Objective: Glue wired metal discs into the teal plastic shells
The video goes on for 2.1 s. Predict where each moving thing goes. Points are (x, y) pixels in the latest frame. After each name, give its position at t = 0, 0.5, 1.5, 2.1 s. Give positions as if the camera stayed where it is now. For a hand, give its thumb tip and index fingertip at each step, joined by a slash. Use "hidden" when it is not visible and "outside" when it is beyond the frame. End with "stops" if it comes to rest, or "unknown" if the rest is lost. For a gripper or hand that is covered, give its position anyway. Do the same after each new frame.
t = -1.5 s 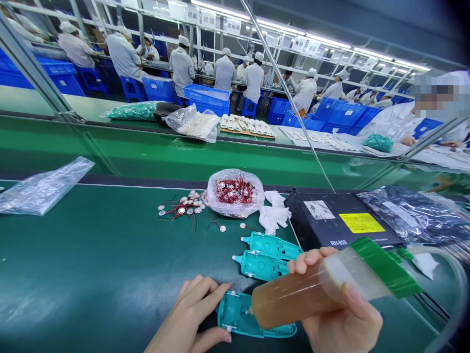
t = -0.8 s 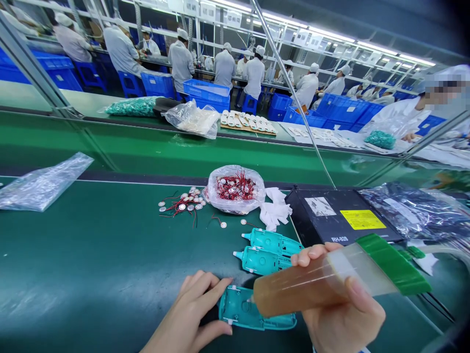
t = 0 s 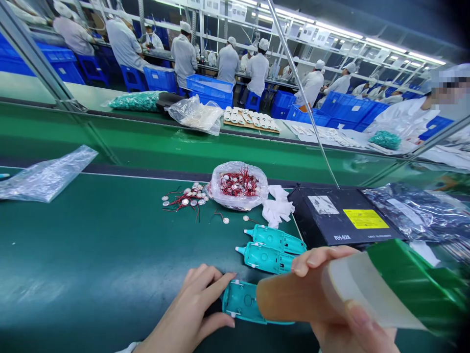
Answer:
glue syringe with amber adhesive and green cap: (345, 291) (316, 262) (323, 261) (333, 262)
right hand: (358, 300)/(332, 256) (318, 256)/(305, 234) (329, 251)/(314, 231) (337, 259)/(318, 234)

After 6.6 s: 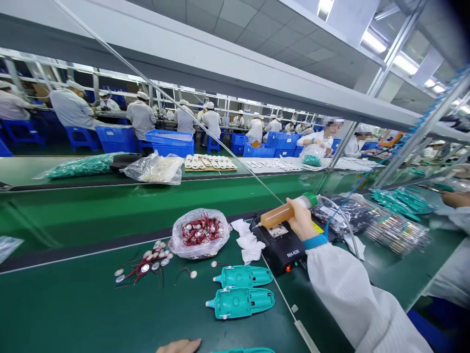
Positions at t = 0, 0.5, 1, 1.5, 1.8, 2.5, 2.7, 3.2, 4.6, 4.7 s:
wired metal disc: (193, 275) (193, 275) (193, 275) (194, 275) (207, 272) (241, 267) (243, 276) stops

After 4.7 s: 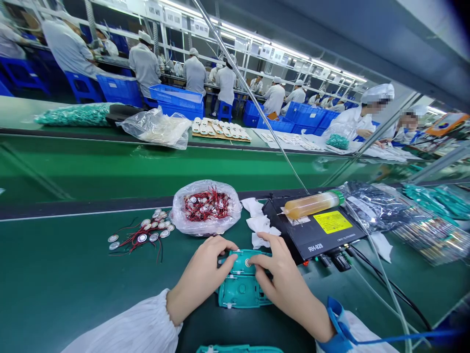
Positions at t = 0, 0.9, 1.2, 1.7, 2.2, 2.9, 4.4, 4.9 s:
wired metal disc: (218, 244) (218, 244) (218, 244) (220, 242) (246, 285) (242, 290) stops
left hand: (233, 254)/(238, 253) (196, 252)/(201, 257) (183, 246)/(189, 247) (213, 245)/(221, 244) (244, 283)/(238, 286) (222, 289)/(232, 283) (223, 286)/(232, 280) (154, 241)/(160, 242)
right hand: (261, 263)/(250, 266) (270, 258)/(261, 262) (269, 259)/(262, 265) (271, 257)/(262, 259) (250, 290)/(245, 292) (253, 287)/(250, 295) (262, 295)/(245, 296) (268, 288)/(257, 291)

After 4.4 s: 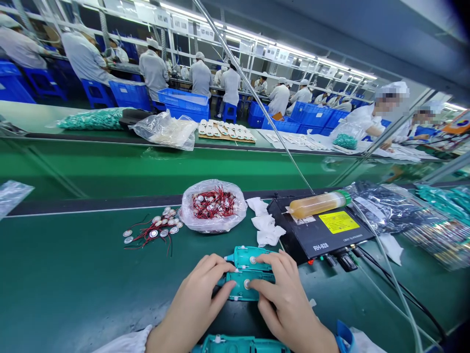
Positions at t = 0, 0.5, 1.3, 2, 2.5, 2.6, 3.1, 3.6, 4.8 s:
wired metal disc: hidden hidden (163, 217) outside (237, 351) (237, 351) outside outside (236, 352)
left hand: (228, 280)/(237, 276) (163, 237)/(169, 238) (159, 221)/(164, 221) (242, 341)/outside outside/(229, 341) outside/(228, 343) outside/(234, 329) outside/(233, 333) outside/(231, 336)
right hand: (266, 290)/(249, 290) (272, 283)/(262, 286) (278, 277)/(265, 280) outside (259, 345)/outside (260, 348)/outside outside (260, 350)/outside (246, 350)/(243, 313)

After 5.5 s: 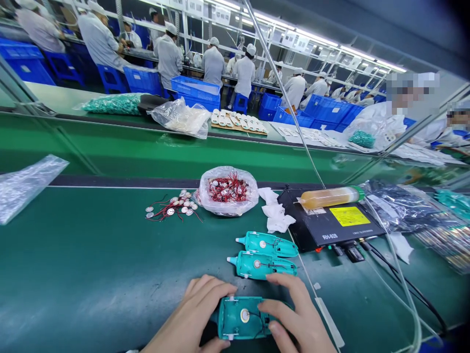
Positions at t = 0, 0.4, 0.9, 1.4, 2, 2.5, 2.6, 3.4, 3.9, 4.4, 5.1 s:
teal plastic shell: (251, 319) (251, 319) (251, 319) (251, 319) (251, 319) (251, 319) (251, 319) (262, 294) (260, 299) stops
teal plastic shell: (269, 245) (269, 245) (269, 245) (269, 245) (269, 245) (269, 245) (269, 245) (269, 245) (269, 245) (269, 245) (259, 241)
wired metal disc: (245, 316) (245, 316) (245, 316) (245, 316) (245, 316) (246, 317) (246, 317) (255, 293) stops
left hand: (213, 339)/(239, 302) (214, 339)/(240, 304) (215, 337)/(240, 305) (213, 335)/(240, 302) (216, 334)/(240, 305) (220, 332)/(241, 306) (218, 334)/(240, 305) (233, 310)/(251, 296) (237, 326)/(251, 278) (237, 327)/(251, 275) (225, 318)/(242, 283)
right hand: (268, 321)/(259, 310) (262, 311)/(260, 315) (260, 307)/(258, 319) (261, 307)/(258, 318) (261, 308)/(257, 321) (267, 324)/(247, 320) (266, 324)/(246, 319) (288, 267)/(281, 267) (276, 267)/(259, 266) (278, 261)/(264, 257) (260, 254)/(260, 255)

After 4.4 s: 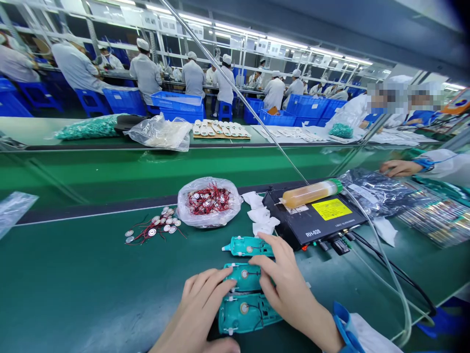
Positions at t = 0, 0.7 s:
left hand: (230, 347)/(240, 288) (218, 339)/(231, 298)
right hand: (265, 268)/(251, 266) (249, 263)/(250, 264)

